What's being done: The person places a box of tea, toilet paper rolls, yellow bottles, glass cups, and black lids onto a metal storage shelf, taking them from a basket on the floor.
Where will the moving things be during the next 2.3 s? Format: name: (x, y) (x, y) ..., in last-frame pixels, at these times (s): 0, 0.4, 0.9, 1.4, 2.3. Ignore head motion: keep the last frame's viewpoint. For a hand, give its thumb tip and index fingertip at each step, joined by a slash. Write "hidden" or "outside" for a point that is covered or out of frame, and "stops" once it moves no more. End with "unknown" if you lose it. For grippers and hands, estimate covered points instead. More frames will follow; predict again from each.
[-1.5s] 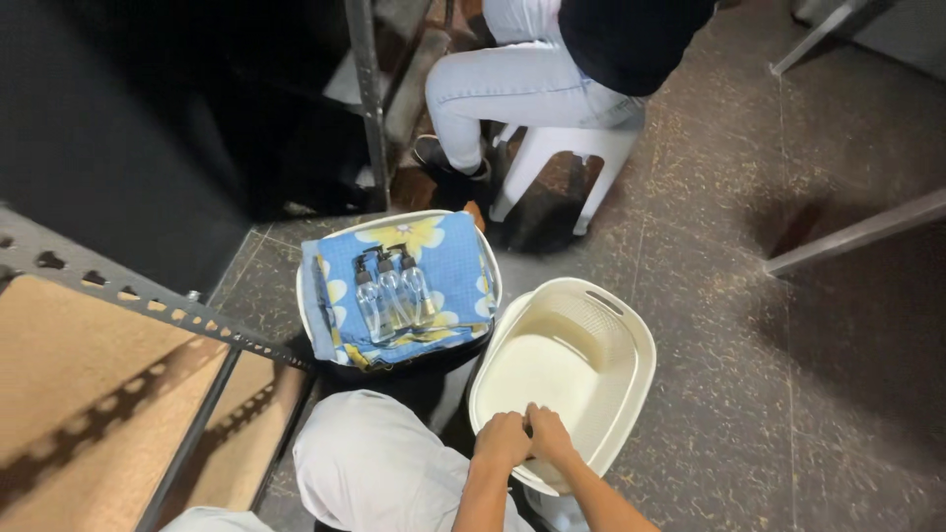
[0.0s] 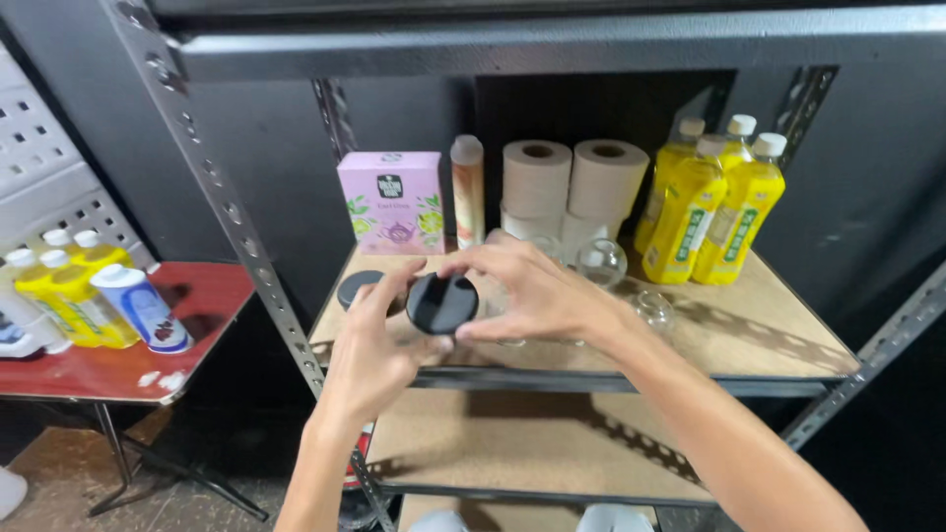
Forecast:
left hand: (452, 351)/(424, 264) (435, 324)/(424, 257) (436, 326)/(425, 264) (380, 300)/(372, 247) (382, 316)/(367, 257)
right hand: (457, 340)/(438, 273) (449, 312)/(436, 281) (447, 319)/(439, 289) (439, 293)/(435, 276) (483, 300)/(472, 293)

